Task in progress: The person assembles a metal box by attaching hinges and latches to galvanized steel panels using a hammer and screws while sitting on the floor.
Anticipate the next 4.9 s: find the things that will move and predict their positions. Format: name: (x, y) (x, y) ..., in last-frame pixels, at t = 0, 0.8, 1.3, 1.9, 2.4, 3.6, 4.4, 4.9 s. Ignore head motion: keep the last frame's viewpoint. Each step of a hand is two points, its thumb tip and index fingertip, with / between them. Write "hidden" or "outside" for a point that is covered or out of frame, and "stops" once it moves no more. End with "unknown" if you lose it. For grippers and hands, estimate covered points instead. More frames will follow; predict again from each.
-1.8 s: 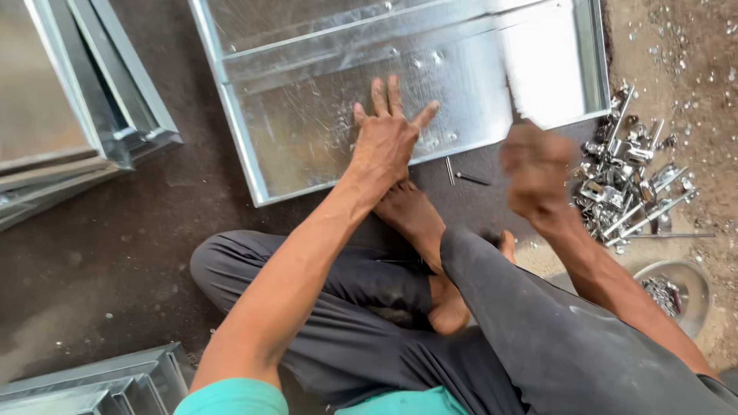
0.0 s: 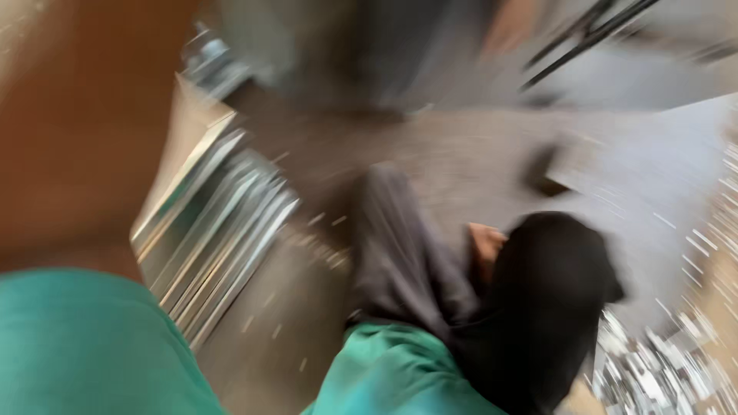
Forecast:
galvanized steel panel with folded rim: (369, 48) (87, 203) (110, 201) (71, 193) (58, 115) hidden hidden hidden
galvanized steel panel with folded rim: outside outside outside outside outside (530, 71) (500, 131) (505, 136)
dark iron anvil block: (551, 171) (551, 171) (551, 171) (551, 171) (551, 171) (513, 149) hidden hidden
right hand: (551, 136)/(597, 97) (158, 161)/(137, 133) (180, 163)/(175, 149) (217, 93)/(204, 77) (388, 8)/outside (480, 171)/(520, 165) (557, 233)/(561, 238) (554, 233)/(554, 238)

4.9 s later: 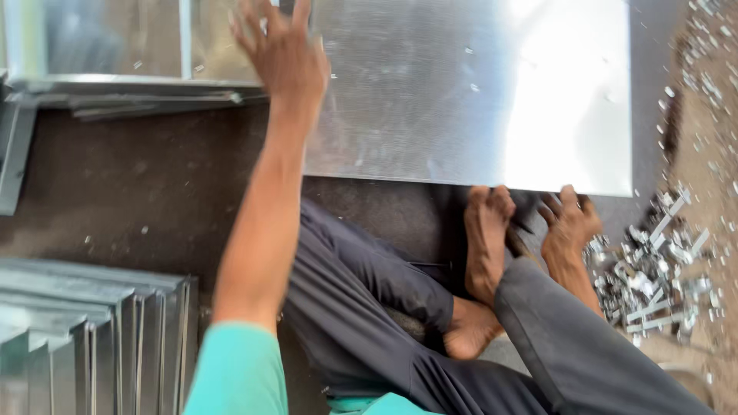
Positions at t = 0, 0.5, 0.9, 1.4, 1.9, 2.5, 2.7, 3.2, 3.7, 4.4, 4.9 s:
galvanized steel panel with folded rim: (467, 86) (466, 93) (449, 102) (436, 103) (458, 90) stops
ball-peen hammer with wooden handle: (518, 243) (518, 243) (518, 243) (518, 243) (518, 243) (518, 243) (518, 243) (586, 245) (606, 267) (589, 253) (573, 283)
small steel guide bracket: hidden hidden hidden hidden hidden hidden (583, 225) (548, 206) (523, 209) (529, 208) (562, 225)
left hand: (321, 47)/(307, 5) (266, 29)/(261, 14) (364, 158)/(376, 161) (359, 162)/(362, 157) (479, 215)/(481, 211) (587, 209)/(589, 221) (589, 219)/(581, 227) (544, 211)/(552, 195) (523, 209)/(525, 201) (525, 210)/(527, 204) (574, 235)/(572, 229)
right hand: (563, 183)/(564, 183) (517, 229)/(525, 214) (547, 208)/(548, 199) (566, 167)/(562, 169) (624, 222)/(627, 214) (625, 228)/(627, 227) (651, 197)/(652, 197) (541, 252)/(550, 241) (576, 303)/(579, 298) (561, 291)/(566, 278) (629, 267)/(637, 267)

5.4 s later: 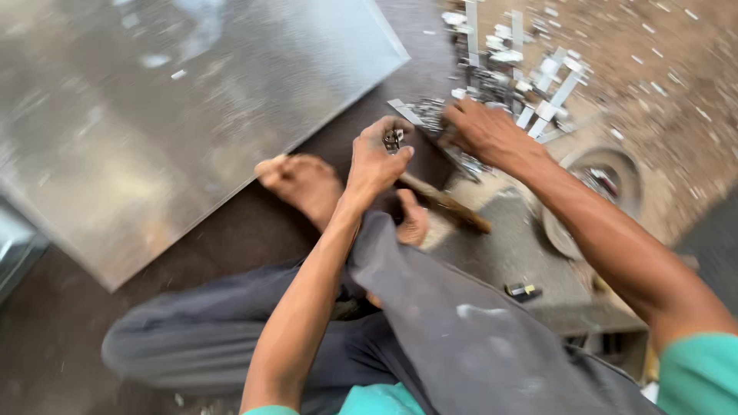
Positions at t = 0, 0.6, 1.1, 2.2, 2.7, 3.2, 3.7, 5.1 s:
steel latch rod with hasp plate: hidden (436, 37) (352, 90) (308, 214) (311, 178) (277, 124) (282, 142) (276, 147)
small steel guide bracket: (393, 139) (226, 158) (243, 165) (315, 231) (305, 203) (258, 137) (285, 161) (275, 160)
small steel guide bracket: hidden (226, 124) (226, 124) (245, 133) (308, 137) (313, 84) (277, 109) (239, 89)
small steel latch staple: hidden (257, 128) (257, 128) (257, 128) (257, 128) (300, 159) (311, 139) (298, 130)
left hand: (412, 147)/(409, 127) (249, 145)/(232, 124) (244, 162)/(236, 142) (225, 142)/(225, 129) (249, 149)/(268, 127) (293, 167)/(295, 150) (283, 173)/(271, 155) (240, 111)/(207, 107)
right hand: (449, 145)/(452, 123) (474, 25)/(465, 36) (370, 78)/(375, 71) (327, 185)/(339, 201) (341, 166)/(340, 180) (309, 143)/(298, 134) (310, 138)/(298, 123) (418, 117)/(411, 110)

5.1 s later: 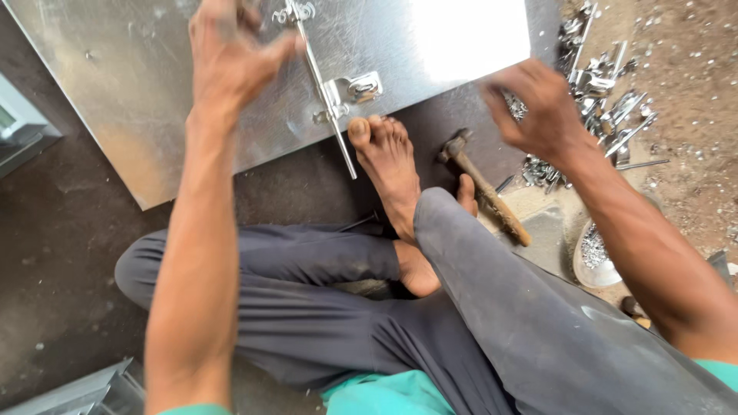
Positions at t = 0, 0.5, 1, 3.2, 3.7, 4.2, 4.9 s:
steel latch rod with hasp plate: (325, 92) (329, 80) (345, 86) (350, 80) (349, 81) (333, 83) (327, 92)
small steel guide bracket: (294, 13) outside hidden hidden hidden hidden hidden
dark marker pen: hidden hidden (390, 90) hidden (356, 18) (390, 64) (387, 91)
left hand: (300, 38)/(262, 21) (326, 88)/outside (340, 87)/(300, 32) (352, 85)/(310, 56) (352, 87)/(306, 40) (340, 83)/(286, 6) (339, 97)/(324, 73)
right hand: (483, 102)/(481, 93) (531, 181)/(515, 169) (396, 95)/(396, 79) unknown

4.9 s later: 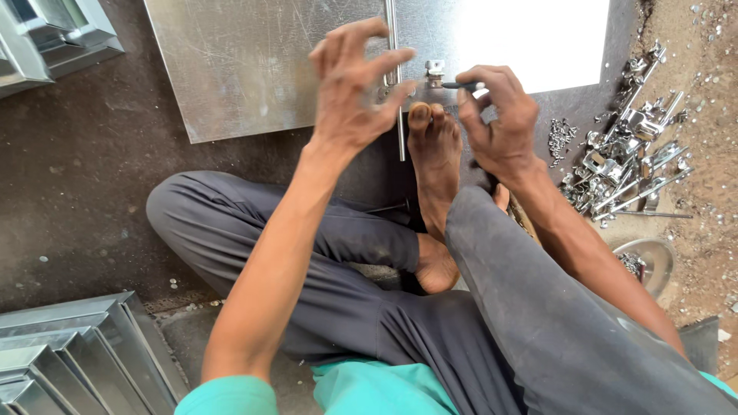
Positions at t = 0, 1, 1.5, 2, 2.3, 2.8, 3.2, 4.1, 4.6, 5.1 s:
galvanized steel panel with folded rim: (381, 48) (381, 48) (381, 48) (381, 48) (381, 48) (395, 44) (423, 36) (416, 51) (418, 43) (418, 43)
ball-peen hammer with wooden handle: (519, 213) (519, 213) (519, 213) (519, 213) (519, 213) (519, 213) (519, 213) (519, 213) (522, 204) (535, 178)
steel latch rod with hasp plate: (397, 71) (397, 71) (397, 71) (384, 75) (348, 124) (317, 153) stops
small steel latch staple: (435, 73) (439, 73) (434, 74) (454, 72) (474, 82) (509, 100) (509, 100) (509, 100) (509, 100) hidden
dark marker pen: (464, 85) (457, 66) (509, 97) (473, 75) (492, 114) hidden hidden hidden hidden hidden
flat-headed steel nail punch: (389, 207) (389, 207) (389, 207) (389, 207) (389, 207) (389, 207) (389, 207) (389, 207) (378, 206) (414, 78)
left hand: (411, 81)/(404, 53) (433, 90)/(433, 68) (436, 88)/(425, 42) (390, 111)/(416, 64) (357, 161)/(385, 132) (260, 79)/(291, 93) (294, 68)/(312, 94) (298, 99)/(308, 102) (367, 192)/(360, 182) (407, 71)/(406, 61)
right hand: (464, 85)/(464, 74) (454, 71)/(456, 59) (490, 103)/(491, 88) (460, 86)/(472, 68) (497, 123)/(503, 113) (555, 52)/(544, 74) (571, 43)/(568, 67) (546, 55)/(539, 70) (450, 119)/(460, 109) (410, 118)/(402, 100)

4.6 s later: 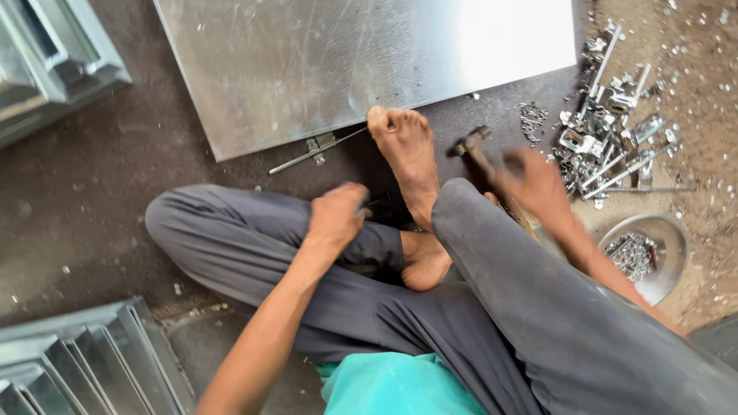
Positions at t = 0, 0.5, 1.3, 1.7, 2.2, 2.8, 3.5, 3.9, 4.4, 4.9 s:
ball-peen hammer with wooden handle: (498, 182) (499, 153) (514, 113) (489, 112) (473, 96) (500, 117) (529, 81) (542, 73) (523, 93) (526, 102)
flat-headed steel nail punch: (369, 203) (375, 76) (377, 72) (393, 68) (395, 66) (387, 79) (422, 30) (423, 17) (443, 40) (451, 47)
left hand: (366, 198)/(359, 189) (384, 79)/(383, 71) (381, 78)/(377, 68) (393, 73)/(392, 65) (394, 75)/(393, 67) (380, 89)/(378, 80) (418, 53)/(416, 41) (416, 44)/(415, 30) (426, 60)/(425, 49) (423, 68)/(425, 58)
right hand: (434, 120)/(441, 109) (396, 123)/(385, 107) (511, 153)/(504, 145) (512, 162)/(513, 157) (506, 156)/(509, 160) (507, 168)/(506, 154) (534, 145)/(532, 158) (537, 134)/(534, 143) (527, 160)/(529, 166) (524, 155)/(525, 162)

